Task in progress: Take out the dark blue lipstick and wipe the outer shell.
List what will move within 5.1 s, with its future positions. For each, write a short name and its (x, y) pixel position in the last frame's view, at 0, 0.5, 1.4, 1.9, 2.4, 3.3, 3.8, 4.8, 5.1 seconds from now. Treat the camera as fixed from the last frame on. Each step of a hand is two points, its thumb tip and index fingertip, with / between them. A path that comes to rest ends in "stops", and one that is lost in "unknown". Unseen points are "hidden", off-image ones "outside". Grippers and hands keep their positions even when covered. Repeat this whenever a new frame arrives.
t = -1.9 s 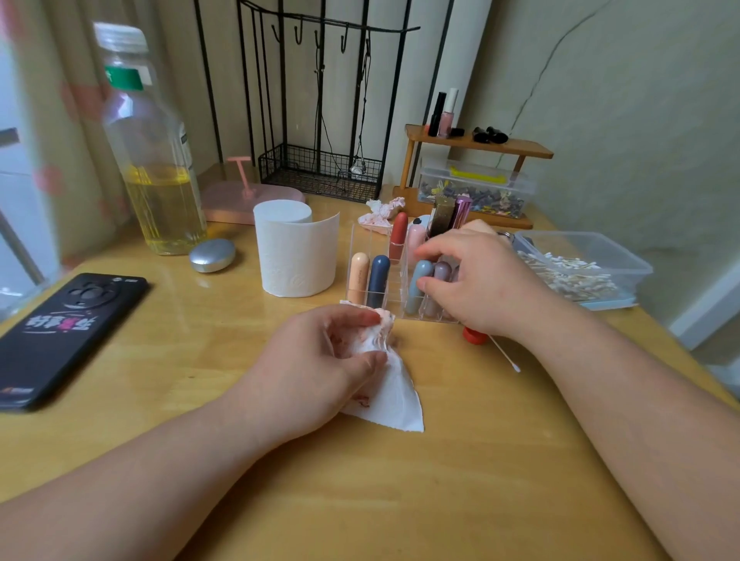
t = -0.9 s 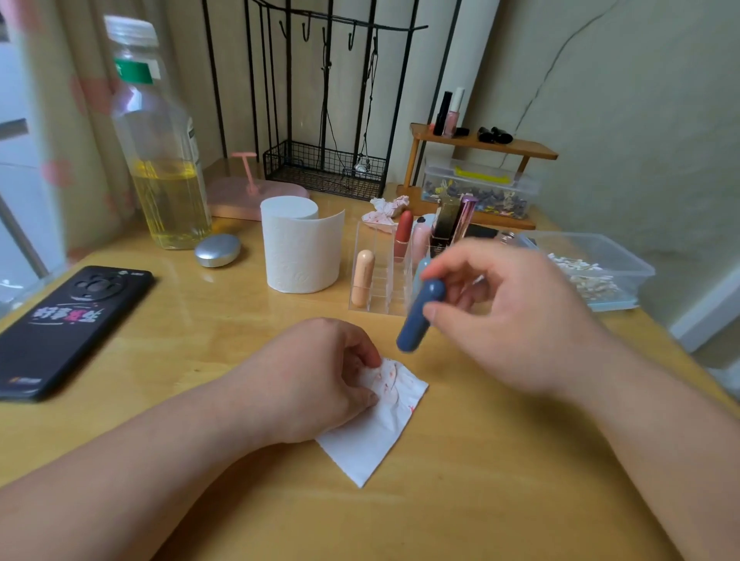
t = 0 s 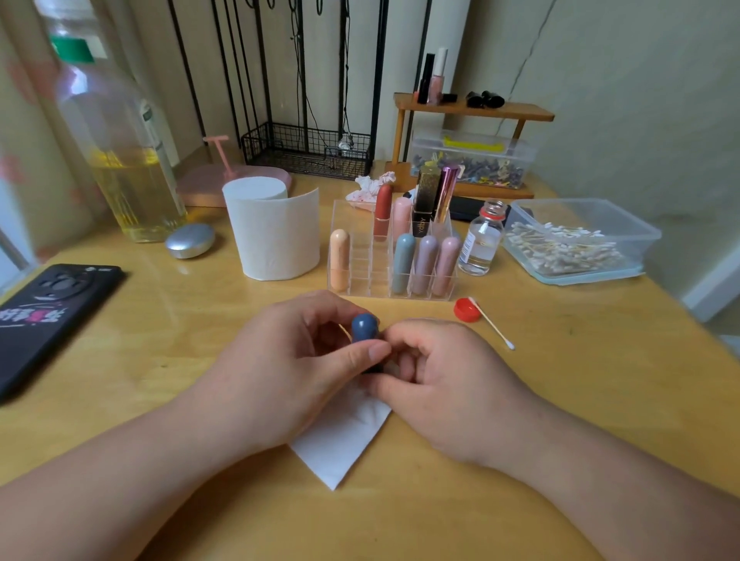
dark blue lipstick base: (372, 365) (425, 311) (407, 311) stops
dark blue lipstick cap: (365, 331) (339, 292) (322, 288) (323, 310) (357, 322) (345, 288) (362, 305) (388, 350) (377, 354)
stained white tissue sheet: (341, 426) (341, 426) (341, 426) (279, 422) (315, 445) (351, 356) (446, 305) (391, 413) (399, 404)
left hand: (393, 344)/(380, 329) (344, 291)/(351, 276) (314, 271)/(324, 275) (326, 282)/(320, 289) (362, 308)/(371, 296) (350, 315)/(347, 279) (362, 325)/(366, 294) (398, 345)/(392, 358) (381, 296)/(372, 396)
right hand: (360, 375)/(383, 373) (408, 329)/(422, 324) (386, 337)/(413, 333) (321, 402)/(361, 366) (372, 421)/(380, 409) (397, 343)/(369, 309) (480, 285)/(487, 292) (392, 371)/(450, 370) (401, 364)/(467, 376)

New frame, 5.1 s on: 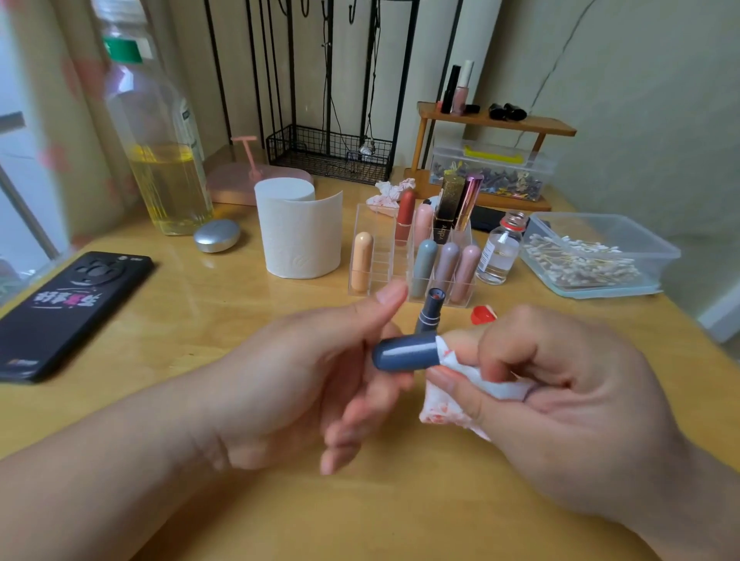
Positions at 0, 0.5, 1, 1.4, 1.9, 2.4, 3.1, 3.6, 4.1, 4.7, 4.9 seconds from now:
dark blue lipstick cap: (406, 353) (397, 346) (397, 347) (411, 343) (421, 350) (408, 336) (397, 349) (409, 347) (402, 363) (401, 356) (397, 372)
stained white tissue sheet: (462, 391) (479, 410) (466, 389) (470, 381) (454, 380) (454, 387) (464, 391) (479, 400) (469, 396) (475, 402) (472, 403)
left hand: (416, 298)/(402, 392) (435, 331)/(396, 383) (410, 297)/(397, 411) (423, 316)/(412, 374) (416, 331)/(396, 385) (420, 309)/(404, 369) (412, 307)/(395, 388) (427, 366)/(399, 360) (431, 331)/(411, 391) (444, 360)/(410, 387) (423, 330)/(419, 408)
right hand: (431, 363)/(495, 378) (434, 372)/(490, 369) (463, 366)/(474, 382) (461, 376)/(480, 375) (452, 372)/(479, 371) (451, 377)/(466, 370) (443, 361)/(462, 374) (456, 380)/(480, 354) (453, 380)/(469, 395) (454, 381)/(481, 380) (448, 384)/(466, 394)

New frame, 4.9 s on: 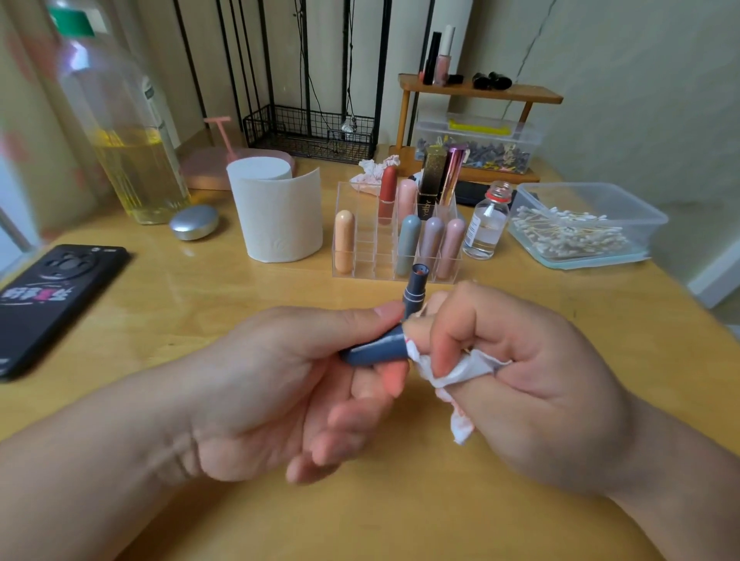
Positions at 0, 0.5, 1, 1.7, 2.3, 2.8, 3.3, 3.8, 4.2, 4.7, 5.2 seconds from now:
dark blue lipstick cap: (376, 348) (388, 316) (382, 323) (384, 297) (352, 274) (397, 310) (375, 293) (399, 339) (435, 345) (419, 354) (434, 359)
stained white tissue sheet: (454, 376) (467, 364) (459, 382) (465, 310) (403, 341) (398, 433) (386, 444) (401, 448) stops
cotton swab: hidden hidden hidden hidden hidden (499, 303) (499, 303) (499, 303) (500, 302) (519, 274) (502, 288)
left hand: (401, 303)/(399, 383) (411, 345)/(398, 320) (411, 327)/(395, 358) (395, 302)/(420, 300) (384, 292)/(386, 298) (422, 336)/(428, 330) (407, 296)/(393, 320) (425, 349)/(407, 354) (447, 360)/(446, 359) (440, 376)/(425, 365) (454, 372)/(445, 378)
right hand: (428, 357)/(446, 366) (452, 346)/(446, 310) (432, 341)/(448, 332) (444, 294)/(420, 260) (419, 308)/(463, 332) (390, 399)/(414, 398) (380, 405)/(398, 391) (417, 399)/(440, 376) (484, 319)/(512, 315) (522, 271)/(518, 281) (497, 280)/(510, 300)

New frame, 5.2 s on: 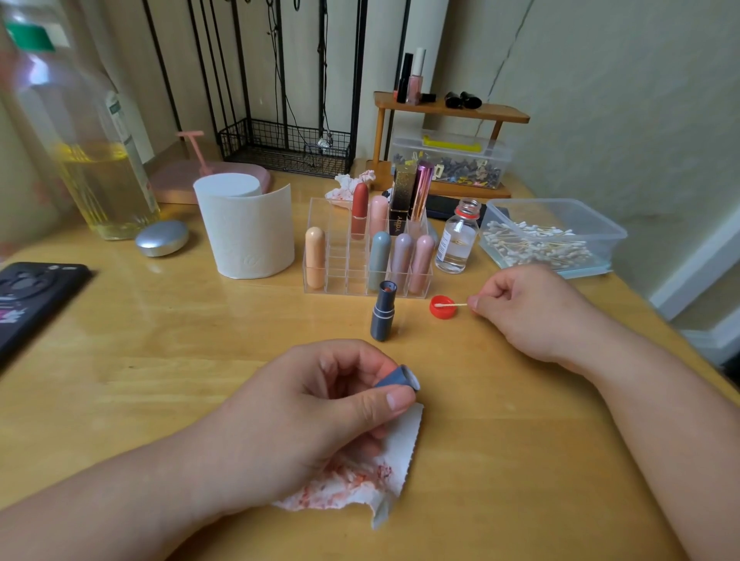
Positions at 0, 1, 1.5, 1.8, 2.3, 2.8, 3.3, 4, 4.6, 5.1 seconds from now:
dark blue lipstick cap: (397, 379) (389, 376) (376, 361) (350, 336) (347, 349) (356, 351) (365, 356) (370, 372) (362, 377) (364, 382)
cotton swab: (467, 304) (457, 309) (464, 293) (462, 291) (427, 338) (411, 347) (419, 366) (418, 351) (411, 387) (411, 381)
red bottle cap: (443, 307) (431, 312) stops
left hand: (415, 393)/(409, 398) (414, 392)/(404, 388) (395, 386)/(395, 367) (359, 335)/(385, 341) (344, 351)/(369, 349) (357, 353)/(378, 351) (358, 353)/(386, 350) (378, 362)/(391, 367) (372, 420)/(384, 367) (377, 417)/(389, 374)
right hand: (466, 295)/(480, 314) (453, 296)/(464, 312) (467, 292)/(472, 300) (473, 287)/(473, 301) (454, 347)/(428, 329) (429, 352)/(420, 366) (428, 374)/(442, 397) (430, 352)/(436, 373) (417, 379)/(431, 400) (422, 381)/(439, 403)

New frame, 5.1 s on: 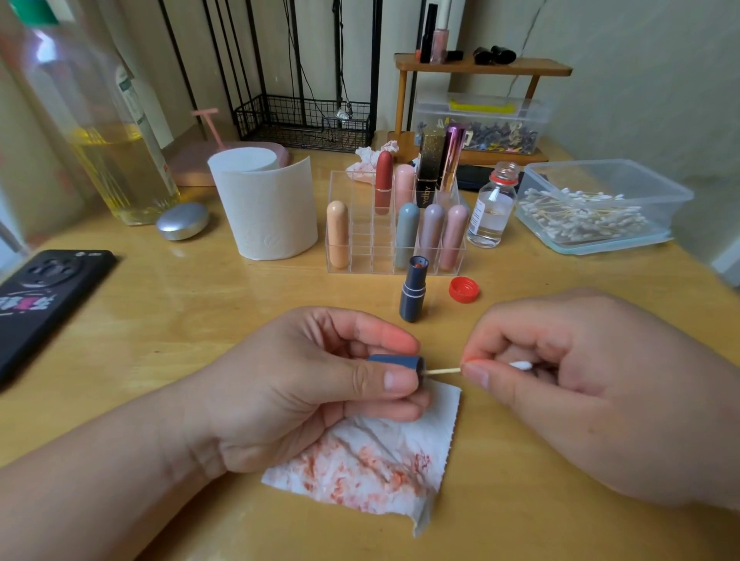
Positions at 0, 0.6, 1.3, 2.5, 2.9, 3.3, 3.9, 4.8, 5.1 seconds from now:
cotton swab: (461, 370) (469, 352) (465, 373) (460, 361) (460, 381) (456, 346) (459, 364) (451, 346) (456, 381)
left hand: (413, 406)/(425, 359) (402, 369)/(419, 331) (414, 358)/(416, 348) (415, 370)/(425, 343) (412, 390)/(425, 352) (414, 356)/(424, 350) (424, 402)/(440, 350) (419, 394)/(435, 355) (427, 399)/(440, 357)
right hand: (463, 366)/(484, 391) (477, 357)/(487, 376) (463, 365)/(480, 393) (471, 355)/(458, 374) (467, 382)/(472, 402) (467, 343)/(471, 374) (469, 359)/(472, 388) (462, 343)/(476, 377) (463, 374)/(462, 394)

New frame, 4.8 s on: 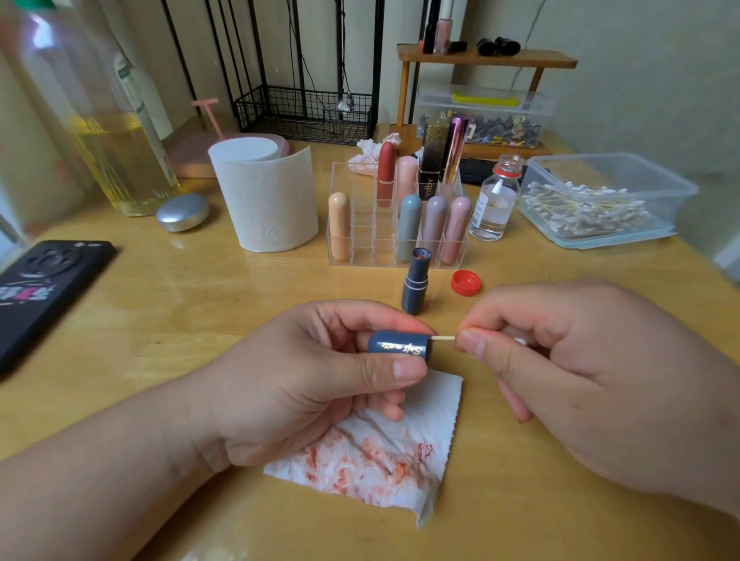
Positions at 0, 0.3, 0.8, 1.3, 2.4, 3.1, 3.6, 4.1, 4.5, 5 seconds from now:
dark blue lipstick cap: (400, 346) (401, 352) (389, 334) (389, 336) (339, 292) (367, 305) (398, 311) (390, 347) (397, 345) (382, 354)
stained white tissue sheet: (378, 445) (378, 445) (378, 445) (378, 445) (456, 378) (470, 362) (472, 382) (473, 403) (475, 420) (451, 371)
cotton swab: (454, 338) (461, 373) (510, 275) (483, 292) stops
left hand: (422, 385)/(438, 346) (430, 390)/(443, 348) (413, 351)/(428, 333) (418, 361)/(430, 338) (358, 317)/(373, 288) (385, 340)/(404, 301) (396, 319)/(427, 323) (399, 316)/(436, 384) (417, 350)/(407, 393) (398, 306)/(394, 423)
right hand: (466, 334)/(480, 369) (467, 365)/(465, 386) (501, 279)/(516, 296) (475, 298)/(500, 310) (488, 383)/(484, 368) (502, 248)/(428, 281) unknown

